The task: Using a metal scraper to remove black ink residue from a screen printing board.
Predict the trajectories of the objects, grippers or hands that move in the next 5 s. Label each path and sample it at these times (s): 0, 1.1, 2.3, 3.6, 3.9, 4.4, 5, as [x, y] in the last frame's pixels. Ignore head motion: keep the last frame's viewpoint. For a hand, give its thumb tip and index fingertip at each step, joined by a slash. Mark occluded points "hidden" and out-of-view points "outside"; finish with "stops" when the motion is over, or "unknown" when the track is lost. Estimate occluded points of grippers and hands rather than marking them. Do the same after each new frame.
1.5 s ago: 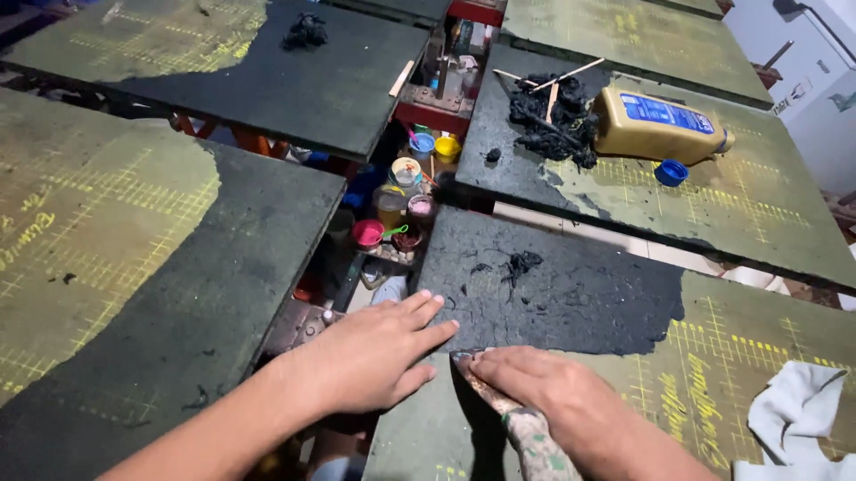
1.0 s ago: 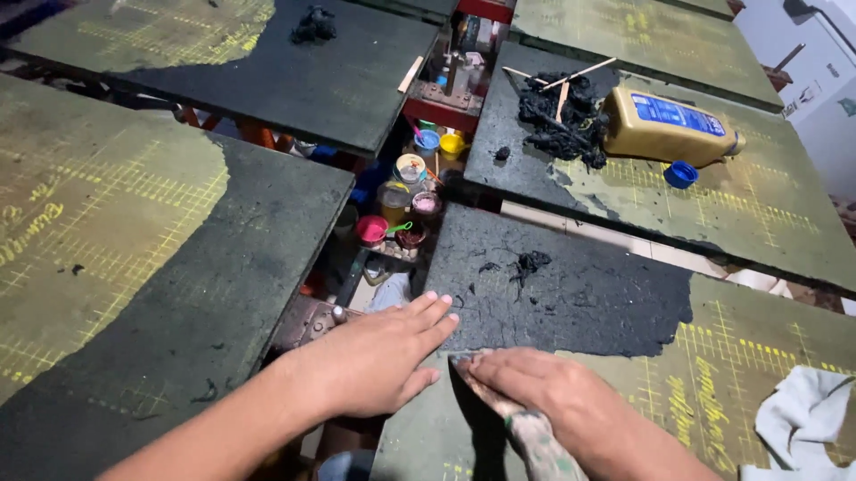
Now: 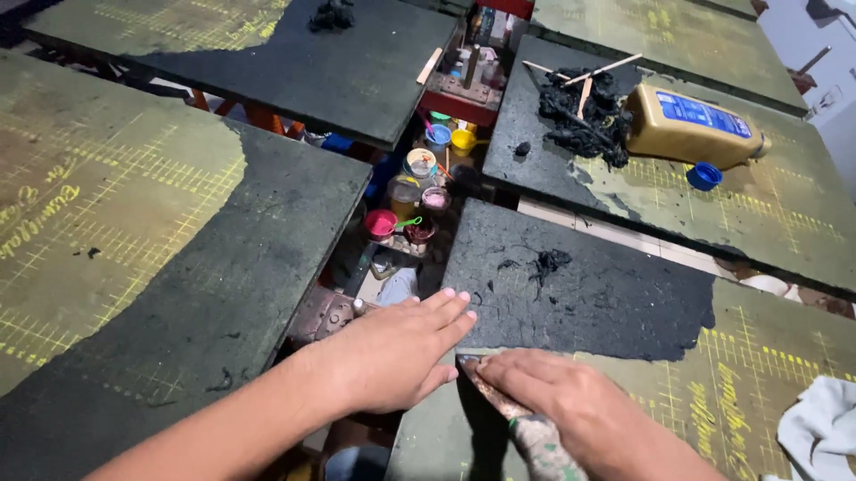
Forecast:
rusty metal scraper with paint-stained green handle: [527, 425] [544, 424] [517, 428] [562, 436] [553, 416] [585, 400] [575, 427]
left hand: [453, 372]/[473, 314] [461, 405]/[481, 318] [438, 441]/[461, 309] [439, 437]/[489, 333] [438, 437]/[484, 333] [470, 420]/[489, 310] [479, 425]/[503, 335]
right hand: [513, 391]/[476, 371] [528, 404]/[495, 364] [505, 402]/[474, 367] [553, 411]/[516, 371] [545, 390]/[506, 359] [553, 400]/[525, 353] [567, 398]/[529, 363]

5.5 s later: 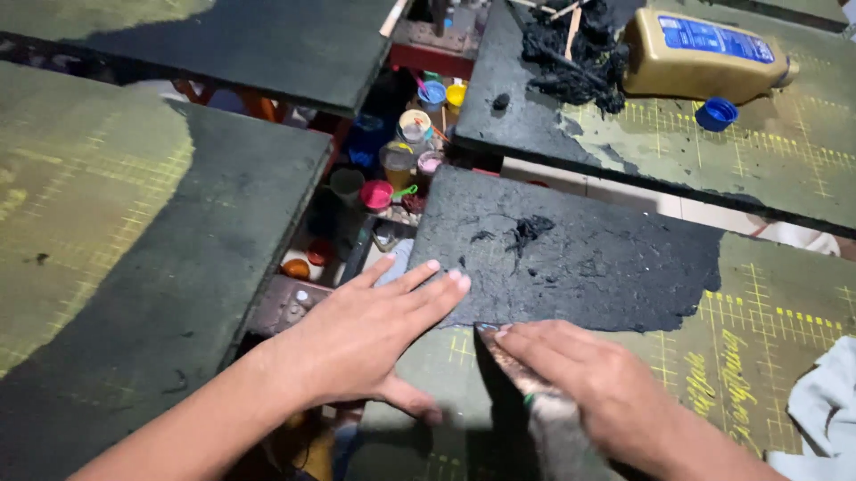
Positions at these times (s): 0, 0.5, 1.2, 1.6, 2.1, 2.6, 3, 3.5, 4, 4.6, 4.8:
rusty metal scraper with paint-stained green handle: [543, 402] [502, 417] [494, 423] [496, 415] [492, 410] [483, 410] [485, 425] [487, 413] [477, 414] [477, 406] [472, 434]
left hand: [436, 422]/[464, 284] [406, 446]/[437, 303] [406, 446]/[433, 298] [408, 439]/[432, 297] [406, 443]/[432, 296] [406, 446]/[435, 297] [416, 417]/[429, 271] [408, 425]/[413, 294] stops
right hand: [533, 384]/[501, 343] [478, 386]/[451, 351] [473, 402]/[438, 361] [488, 378]/[441, 353] [484, 372]/[443, 348] [463, 384]/[438, 344] [471, 412]/[443, 358] [467, 386]/[435, 348] [461, 381]/[432, 345] [462, 383]/[432, 342] [455, 403]/[424, 363]

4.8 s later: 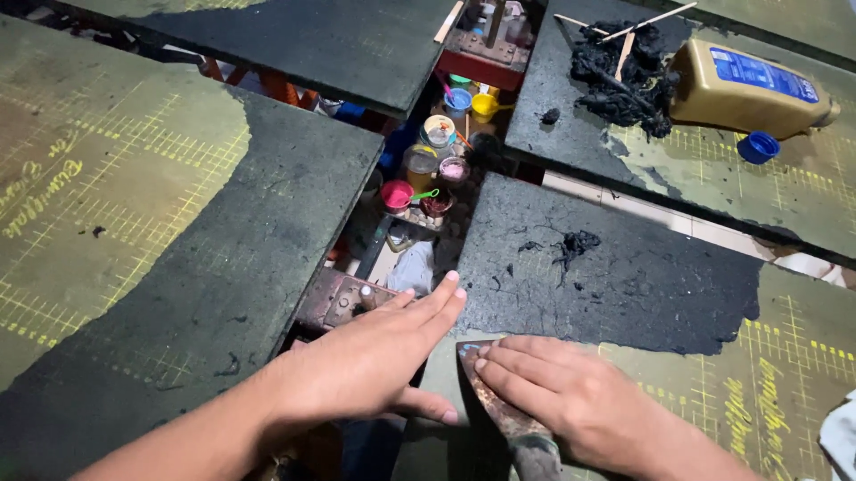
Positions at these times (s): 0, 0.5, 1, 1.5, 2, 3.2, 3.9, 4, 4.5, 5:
rusty metal scraper with paint-stained green handle: [528, 440] [524, 433] [522, 430] [525, 427] [526, 427] [593, 402] [581, 475] [586, 480] [578, 465] [696, 343]
left hand: [452, 426]/[462, 294] [452, 422]/[460, 293] [453, 422]/[462, 294] [452, 420]/[461, 292] [451, 423]/[461, 292] [451, 429]/[462, 294] [466, 397]/[490, 322] [467, 389]/[488, 318] [510, 344]/[532, 324] [526, 363]/[541, 341]
right hand: [513, 408]/[479, 367] [505, 409]/[471, 360] [508, 396]/[470, 358] [499, 400]/[470, 356] [506, 410]/[471, 363] [555, 367]/[523, 328] [588, 454]/[542, 414] [599, 447]/[545, 418] outside [717, 390]/[707, 384]

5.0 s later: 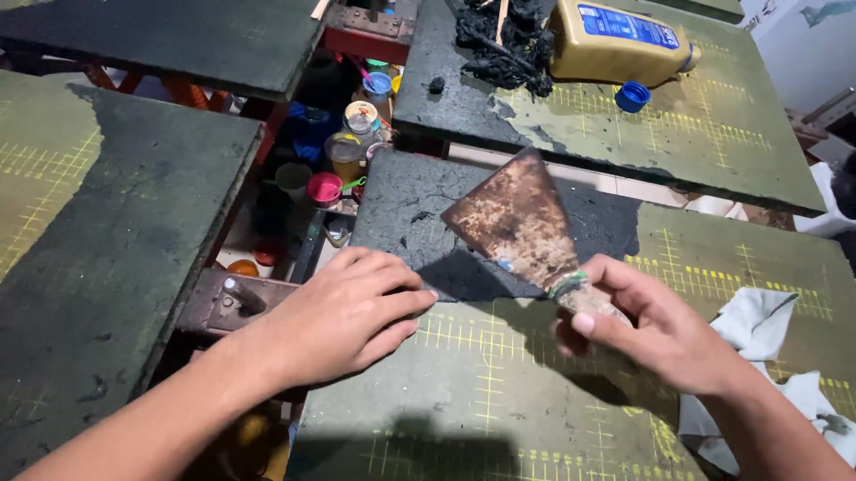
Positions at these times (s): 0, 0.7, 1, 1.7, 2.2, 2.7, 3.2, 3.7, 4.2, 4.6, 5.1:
rusty metal scraper with paint-stained green handle: [562, 279] [547, 262] [545, 262] [589, 299] [556, 324] [588, 317] [609, 307] [588, 260] [565, 282] [557, 275] [562, 272]
left hand: [416, 327]/[432, 303] [450, 305]/[465, 278] [445, 302]/[438, 313] [442, 296]/[435, 310] [438, 300]/[431, 309] [426, 281]/[462, 249] [493, 319]/[497, 339] [465, 319]/[466, 291] [448, 301]/[444, 302] [444, 299]/[440, 303] [442, 300]/[430, 305]
right hand: [580, 319]/[576, 316] [556, 297]/[554, 298] [557, 298]/[544, 276] [616, 314]/[597, 272] [556, 333]/[607, 331] [605, 344]/[581, 317] [576, 401]/[571, 407] [521, 281]/[489, 259] [513, 299]/[486, 285] [506, 297]/[480, 285] [509, 303]/[480, 278]

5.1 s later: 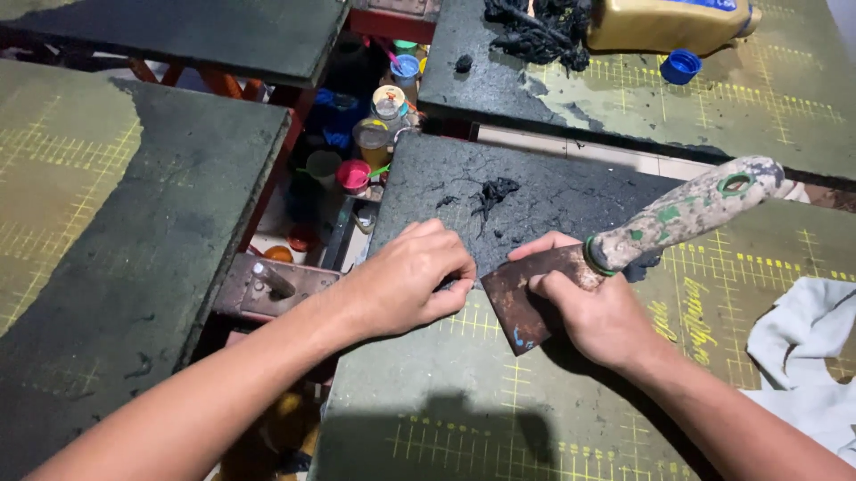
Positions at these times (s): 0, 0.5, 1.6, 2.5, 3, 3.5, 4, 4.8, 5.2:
rusty metal scraper with paint-stained green handle: [594, 257] [581, 256] [584, 253] [602, 260] [588, 253] [588, 252] [585, 255] [622, 250] [594, 268]
left hand: [466, 285]/[454, 289] [465, 285]/[453, 289] [464, 289]/[458, 285] [460, 289]/[463, 273] [460, 291]/[454, 291] [460, 289]/[451, 292] [458, 289]/[450, 291] [464, 301]/[484, 255] [468, 295]/[462, 285]
right hand: [536, 289]/[507, 263] [527, 283]/[497, 259] [526, 273]/[498, 250] [543, 281]/[516, 252] [525, 278]/[499, 254] [533, 268]/[507, 247] [525, 271]/[502, 253] [547, 263]/[525, 237] [525, 280]/[506, 252]

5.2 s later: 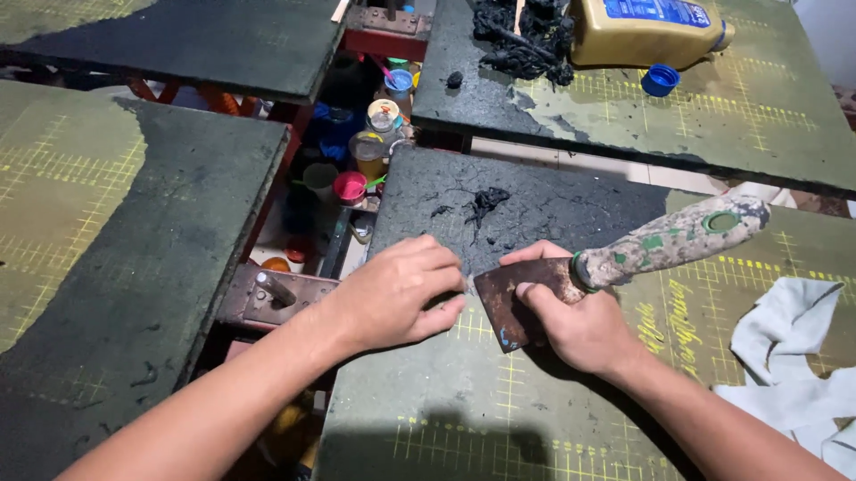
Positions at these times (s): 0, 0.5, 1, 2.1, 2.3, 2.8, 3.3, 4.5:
rusty metal scraper with paint-stained green handle: [582, 273] [571, 265] [590, 264] [578, 270] [577, 268] [572, 268] [568, 262] [564, 254]
left hand: [462, 301]/[457, 292] [451, 293]/[447, 294] [452, 296]/[451, 288] [451, 293]/[449, 295] [450, 293]/[448, 296] [453, 290]/[445, 293] [445, 284]/[449, 286] [438, 285]/[447, 288]
right hand: [517, 286]/[498, 259] [517, 291]/[491, 269] [535, 289]/[504, 262] [523, 298]/[493, 276] [524, 295]/[498, 271] [514, 284]/[494, 259] [510, 282]/[487, 258] [506, 273]/[486, 252]

